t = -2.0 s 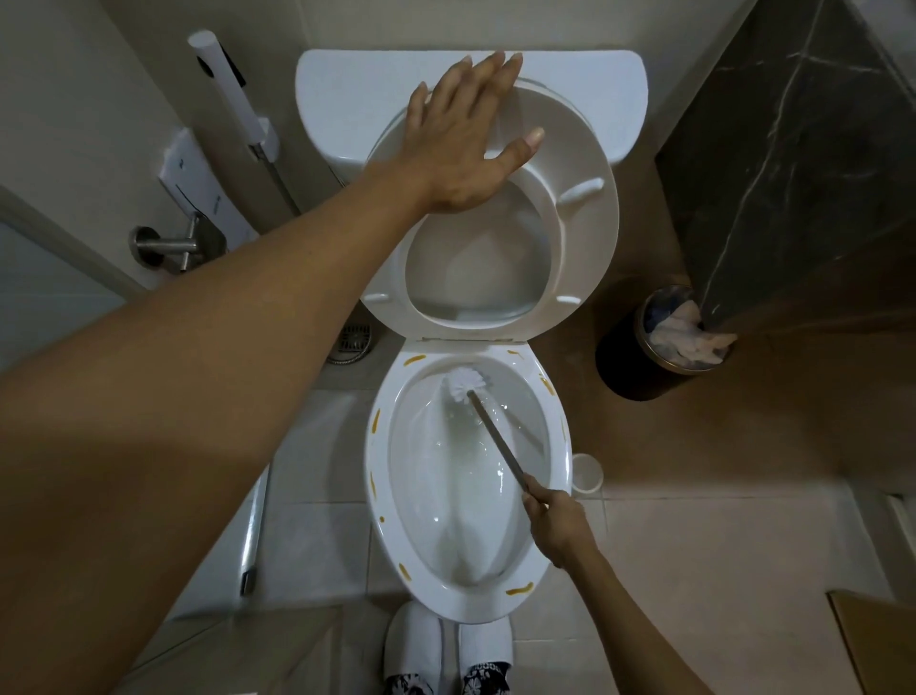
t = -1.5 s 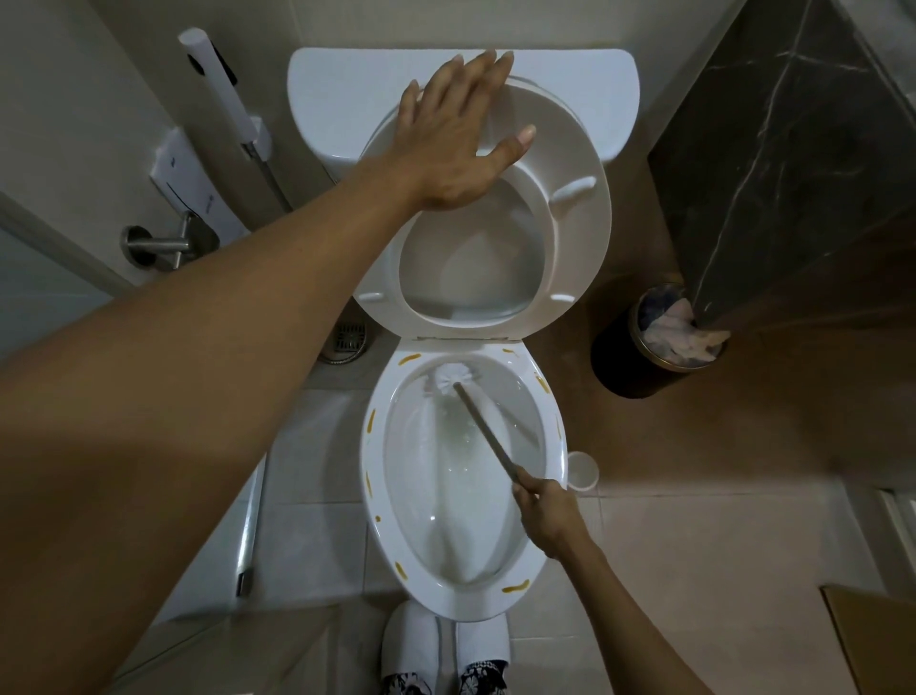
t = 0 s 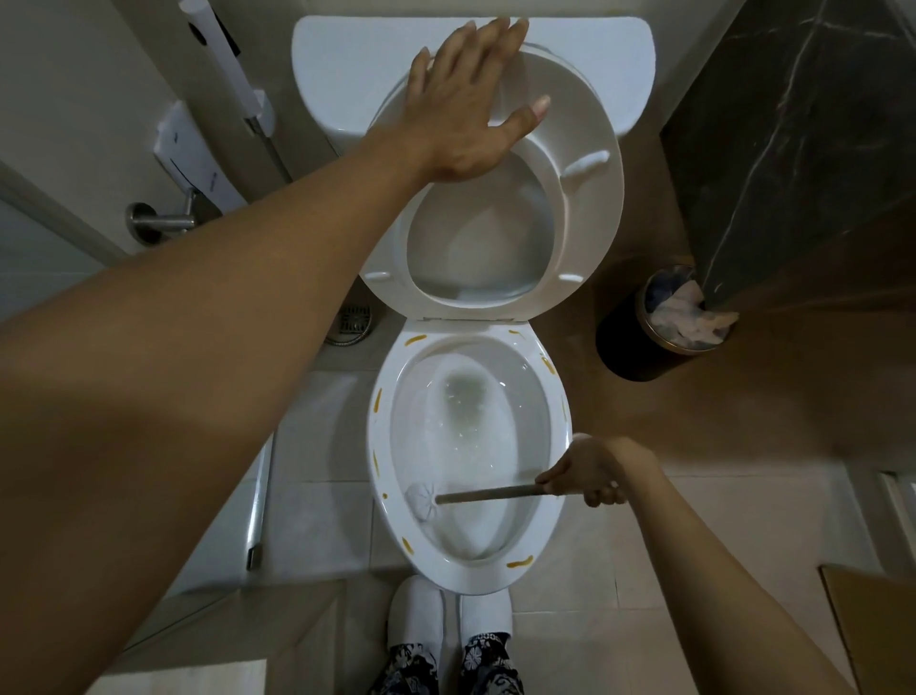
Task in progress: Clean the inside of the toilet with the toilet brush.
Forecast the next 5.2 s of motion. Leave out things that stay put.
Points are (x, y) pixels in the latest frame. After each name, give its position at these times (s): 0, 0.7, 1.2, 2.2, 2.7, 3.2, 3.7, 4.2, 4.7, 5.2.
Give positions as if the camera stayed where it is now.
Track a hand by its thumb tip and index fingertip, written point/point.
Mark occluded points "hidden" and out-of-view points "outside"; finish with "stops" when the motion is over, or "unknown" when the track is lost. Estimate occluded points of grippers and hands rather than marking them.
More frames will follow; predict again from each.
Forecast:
toilet brush with white bristles: (490, 494) (527, 485) (551, 404) (486, 465) (493, 448) (497, 457) (459, 417) (523, 394) (507, 405) (506, 438)
left hand: (533, 106)/(514, 24) (535, 102)/(513, 19) (535, 102)/(516, 21) (536, 101)/(514, 21) (535, 101)/(515, 20) (536, 102)/(517, 20) (535, 99)/(517, 20) (536, 100)/(517, 18) (537, 107)/(516, 19) (527, 99)/(502, 1)
right hand: (544, 481)/(540, 479) (584, 470)/(600, 481) (594, 426)/(600, 424) (526, 482)/(529, 485) (528, 472)/(536, 475) (542, 476)/(545, 477) (505, 428)/(501, 425) (557, 409)/(563, 422) (538, 437)/(542, 436) (549, 471)/(554, 469)

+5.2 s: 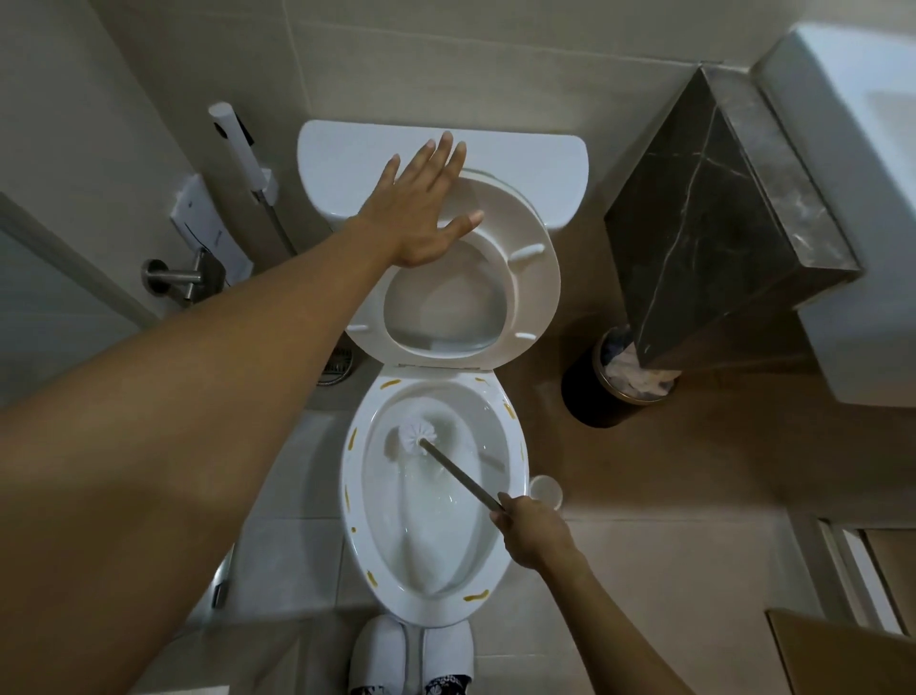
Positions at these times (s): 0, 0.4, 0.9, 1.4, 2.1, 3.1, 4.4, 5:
toilet brush with white bristles: (461, 474) (476, 476) (453, 456) (419, 447) (410, 428) (416, 439) (395, 464) (392, 466)
left hand: (473, 214)/(456, 145) (373, 279)/(342, 211) (304, 347)/(280, 302) (311, 285)/(300, 247) (338, 251)/(328, 216) stops
right hand: (496, 505)/(502, 504) (509, 521)/(513, 529) (490, 500)/(485, 485) (448, 493)/(442, 472) (437, 476)/(437, 457) (439, 482)/(449, 466) (421, 502)/(428, 487) (418, 506)/(427, 490)

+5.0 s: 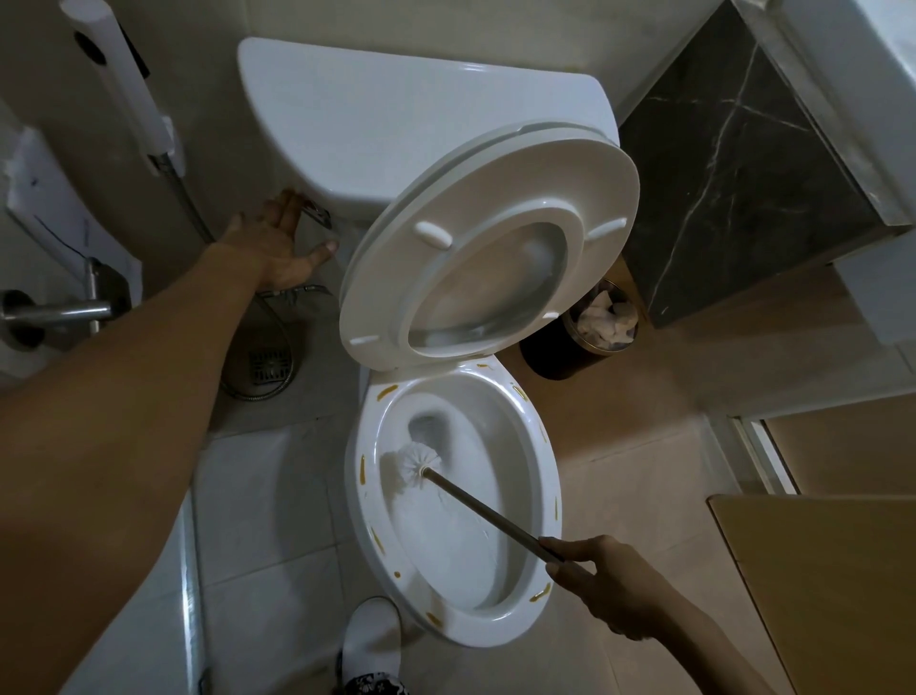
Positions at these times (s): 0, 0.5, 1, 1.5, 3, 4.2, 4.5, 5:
toilet brush with white bristles: (488, 513) (488, 512) (487, 514) (487, 513) (586, 553) (746, 542) (790, 503) (716, 489)
left hand: (334, 247)/(297, 194) (334, 247)/(297, 194) (335, 247)/(298, 195) (335, 249)/(298, 195) (412, 202)/(357, 129) (661, 222)/(635, 158) (657, 222)/(638, 163) (655, 227)/(639, 165)
right hand: (553, 557)/(537, 528) (553, 557)/(536, 530) (550, 558)/(536, 531) (550, 559)/(535, 530) (635, 576)/(613, 530) (785, 584)/(744, 546) (840, 564)/(801, 524) (736, 532)/(719, 510)

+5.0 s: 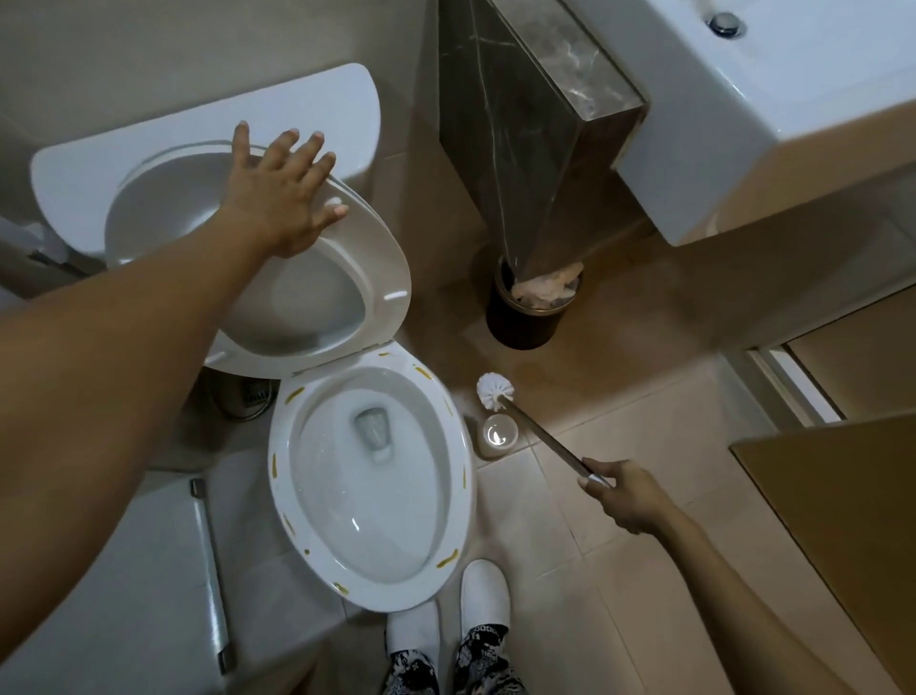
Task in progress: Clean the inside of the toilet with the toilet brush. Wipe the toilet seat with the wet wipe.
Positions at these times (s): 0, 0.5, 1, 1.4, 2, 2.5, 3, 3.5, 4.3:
toilet brush with white bristles: (547, 436) (531, 463) (524, 440) (508, 419) (500, 417) (500, 417) (500, 417) (500, 417) hidden
left hand: (344, 200)/(328, 145) (347, 202)/(324, 139) (350, 204)/(324, 139) (350, 202)/(324, 142) (352, 203)/(324, 143) (351, 203)/(326, 143) (295, 149)/(252, 74) outside outside
right hand: (584, 476)/(583, 457) (553, 493)/(560, 487) (547, 439)/(562, 433) (517, 408)/(520, 383) (498, 409)/(519, 372) (493, 396)/(520, 360) (467, 295)/(488, 250) (239, 155)/(268, 69) outside

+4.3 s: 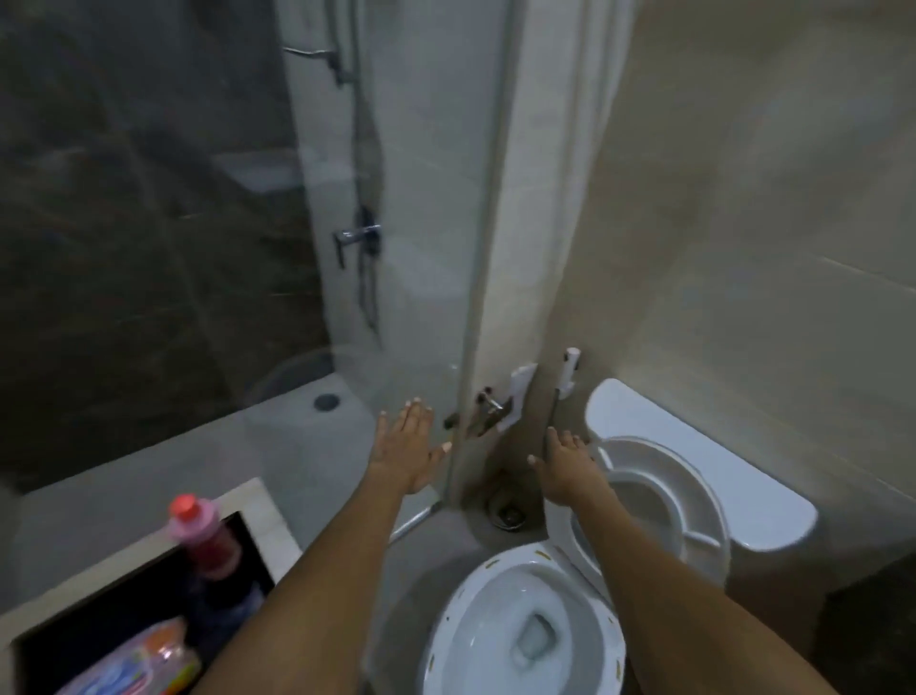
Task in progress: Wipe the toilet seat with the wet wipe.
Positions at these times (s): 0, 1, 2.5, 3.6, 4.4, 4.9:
colorful Viva wet wipes pack: (136, 668) (136, 668) outside (107, 694) outside outside
left hand: (445, 437)/(427, 402) outside outside outside outside/(72, 672) outside/(75, 673)
right hand: (531, 455)/(555, 425) (109, 556)/(133, 505) outside/(132, 666) (116, 623)/(121, 599) (140, 694)/(134, 674) (132, 693)/(137, 683)

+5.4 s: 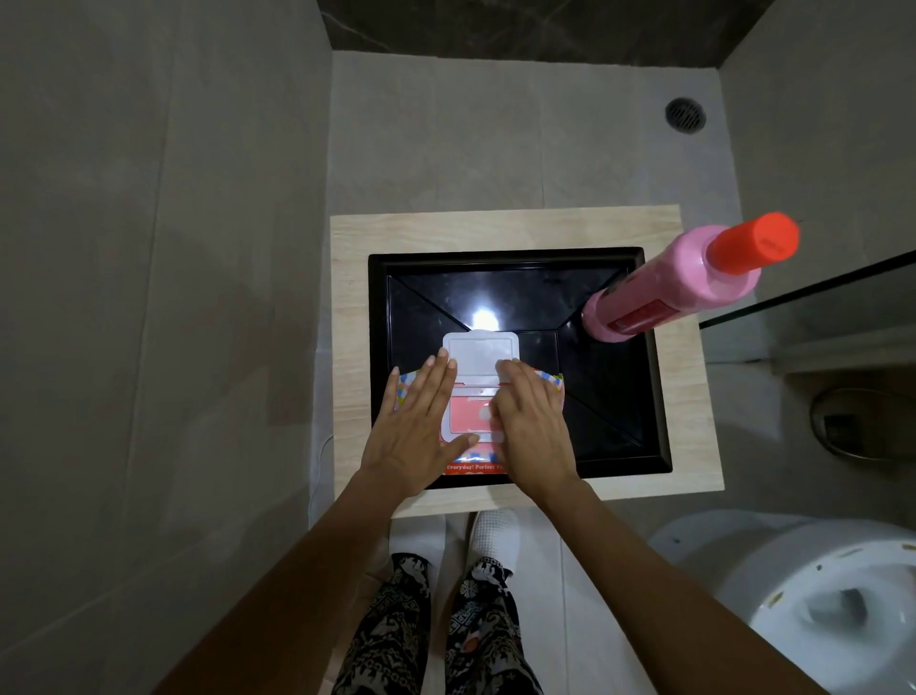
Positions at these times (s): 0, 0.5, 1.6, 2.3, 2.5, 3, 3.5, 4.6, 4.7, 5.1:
white wet wipe: hidden (504, 388) (508, 382) (567, 287) (558, 344) (561, 363) (554, 368) (519, 352) (510, 345) (486, 355)
left hand: (477, 425)/(445, 363) (474, 427)/(439, 367) (487, 424)/(450, 357) (501, 406)/(457, 323) (505, 387)/(467, 302) (502, 444)/(476, 407) (488, 456)/(468, 417) (493, 367)/(490, 368) (483, 360)/(478, 363) (468, 358)/(463, 357)
right hand: (495, 436)/(503, 410) (532, 361)/(532, 352) (528, 384)/(523, 381) (592, 296)/(590, 291) (583, 352)/(582, 351) (581, 391)/(583, 384) (561, 405)/(567, 400) (556, 352)/(551, 313) (558, 358)/(557, 311) (518, 377)/(505, 336)

